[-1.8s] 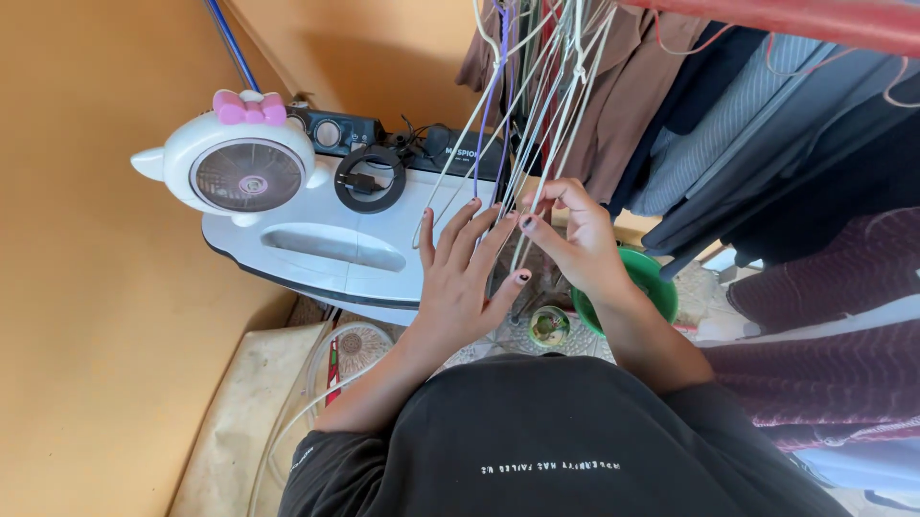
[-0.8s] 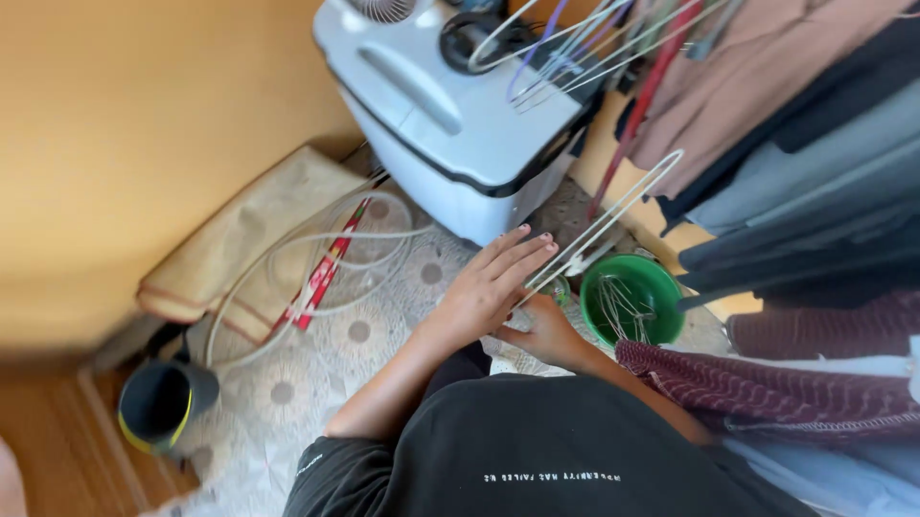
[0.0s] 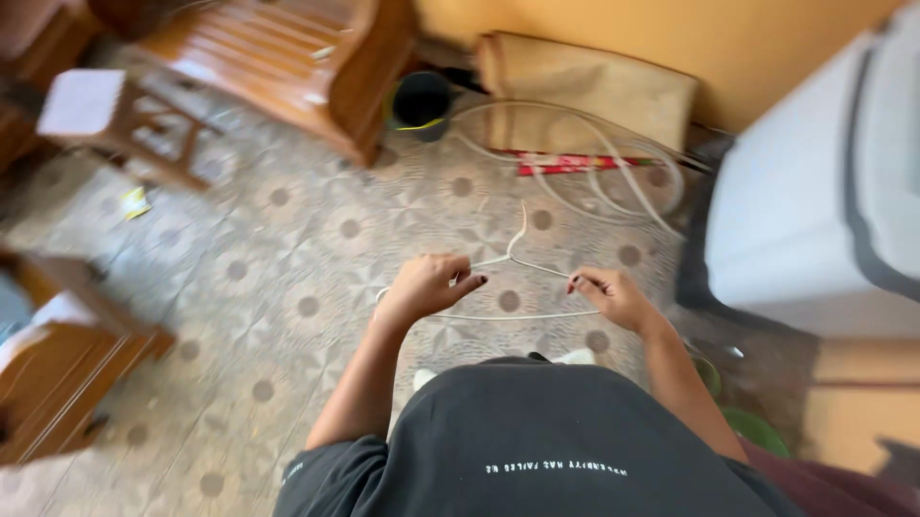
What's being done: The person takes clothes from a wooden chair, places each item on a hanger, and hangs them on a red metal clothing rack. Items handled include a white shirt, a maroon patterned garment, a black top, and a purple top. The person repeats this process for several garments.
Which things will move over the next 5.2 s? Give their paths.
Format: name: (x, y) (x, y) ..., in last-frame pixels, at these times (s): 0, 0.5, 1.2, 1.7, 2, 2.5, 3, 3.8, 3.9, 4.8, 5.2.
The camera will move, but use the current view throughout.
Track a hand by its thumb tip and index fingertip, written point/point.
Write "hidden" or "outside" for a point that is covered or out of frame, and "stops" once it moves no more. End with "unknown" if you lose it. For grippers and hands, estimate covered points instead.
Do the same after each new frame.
white wire hanger: (506, 284) (253, 372) outside outside outside outside outside outside outside outside outside
left hand: (481, 280)/(457, 282) (197, 440)/(198, 463) outside outside outside outside outside outside outside outside outside
right hand: (575, 285)/(568, 296) (296, 313)/(317, 320) outside outside outside outside outside outside outside outside outside

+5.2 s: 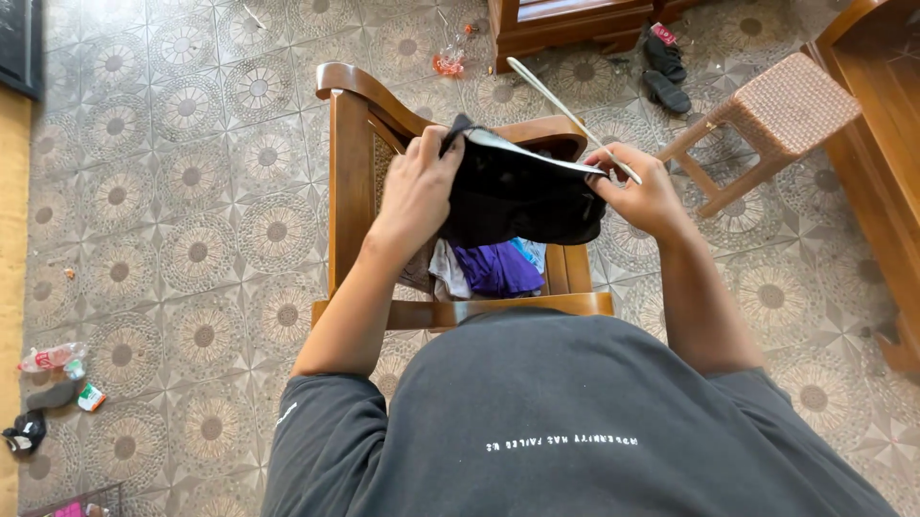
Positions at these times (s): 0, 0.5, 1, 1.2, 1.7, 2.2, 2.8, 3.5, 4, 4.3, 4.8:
white wire hanger: (592, 139) (674, 127) (548, 166) (546, 176) (542, 168) (553, 162) (623, 200) outside outside outside outside
black top: (520, 194) (477, 210) (502, 214) (519, 219) (514, 211) (530, 217) (585, 254) outside outside outside outside
left hand: (440, 177)/(462, 144) (476, 187)/(495, 128) (408, 163)/(426, 151) (434, 189)/(457, 170) (445, 188)/(447, 166) (437, 155)/(446, 160) (497, 159)/(501, 173) (871, 435)/(887, 406) outside outside outside
right hand: (588, 182)/(585, 164) (697, 167)/(684, 170) (578, 175)/(570, 187) (564, 176)/(552, 183) (550, 167)/(543, 176) (646, 209)/(648, 199) (769, 293)/(750, 279) outside outside outside outside

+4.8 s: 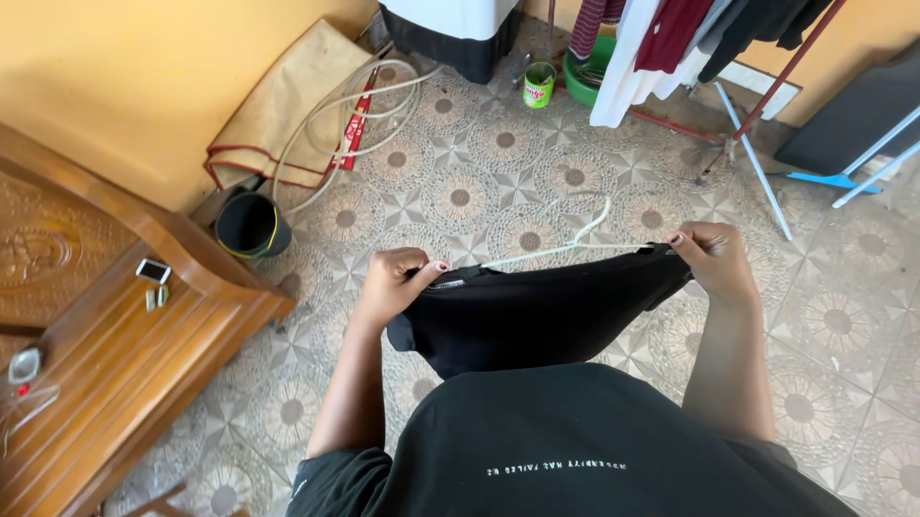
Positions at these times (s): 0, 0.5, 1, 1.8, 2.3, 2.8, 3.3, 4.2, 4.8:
white wire hanger: (572, 247) (522, 139) outside outside outside outside outside outside hidden
black top: (532, 313) (510, 242) (515, 131) (530, 7) outside outside outside outside outside
left hand: (444, 263)/(418, 280) (402, 139)/(405, 143) (432, 6)/(430, 5) outside outside outside outside outside outside
right hand: (671, 231)/(684, 258) (630, 147)/(626, 177) (610, 21)/(611, 40) outside outside outside outside outside outside

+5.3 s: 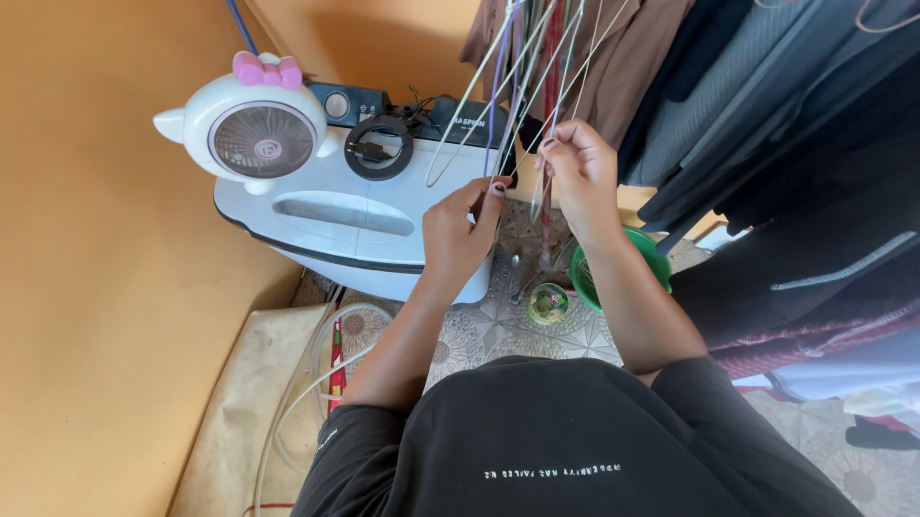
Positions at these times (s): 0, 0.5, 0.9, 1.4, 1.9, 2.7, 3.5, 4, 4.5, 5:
thin pale wire hanger: (553, 108) (565, 92) (572, 83) (571, 81) (583, 85) (604, 82) (573, 119) (609, 177) (579, 162) (639, 214)
left hand: (497, 187)/(508, 181) (485, 164)/(497, 166) (490, 167)/(500, 166) (547, 171)/(526, 147) (554, 182)/(550, 189) (497, 173)/(507, 180) (520, 170)/(535, 190) (518, 169)/(534, 185) (498, 167)/(514, 178) (500, 171)/(516, 182)
right hand: (542, 139)/(541, 149) (547, 154)/(547, 142) (553, 152)/(551, 143) (562, 150)/(556, 136) (573, 150)/(569, 135) (606, 160)/(596, 146) (556, 269)/(552, 254) (606, 308)/(603, 292) (654, 266)/(649, 265) (804, 300)/(799, 303)

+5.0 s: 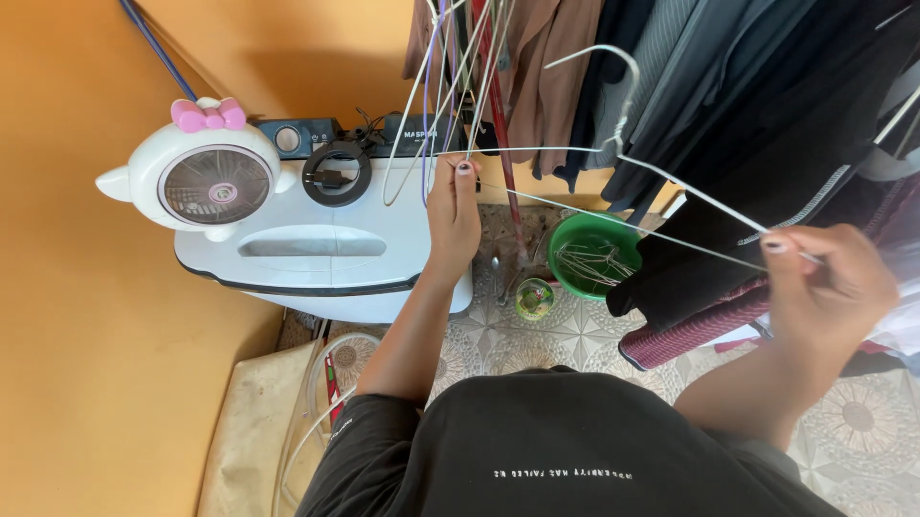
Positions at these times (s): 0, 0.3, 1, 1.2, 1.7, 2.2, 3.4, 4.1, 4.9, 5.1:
thin pale wire hanger: (604, 184) (607, 169) (578, 230) (544, 228) (484, 301) (490, 481) outside hidden hidden hidden
left hand: (462, 166)/(480, 175) (486, 178)/(478, 169) (466, 236)/(474, 235) (441, 259)/(446, 258) (426, 375)/(423, 373) outside outside unknown
right hand: (774, 236)/(770, 241) (770, 228)/(765, 233) (741, 220)/(748, 233) (676, 191)/(681, 203) (547, 229)/(552, 231) (489, 385)/(495, 384) outside unknown

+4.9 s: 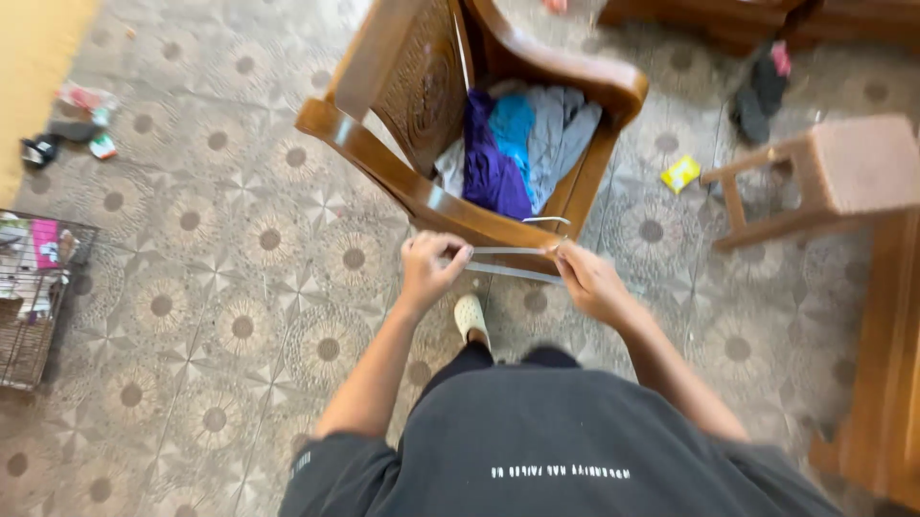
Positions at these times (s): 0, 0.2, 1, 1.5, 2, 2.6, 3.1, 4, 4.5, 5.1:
thin pale wire hanger: (535, 261) (547, 203) (540, 149) (545, 132) (518, 17) outside outside outside outside (693, 182)
purple top: (490, 165) (490, 165) (490, 165) (497, 127) (503, 43) outside outside (537, 10) (511, 18) (619, 190)
left hand: (471, 250)/(467, 249) (484, 189)/(484, 191) (477, 178)/(478, 178) (499, 154)/(500, 149) (495, 72)/(506, 65) outside outside outside outside (634, 74)/(625, 82)
right hand: (558, 264)/(551, 262) (526, 189)/(523, 183) (549, 155)/(540, 156) (530, 145)/(531, 136) (519, 52)/(524, 48) outside outside outside outside (720, 305)/(714, 295)

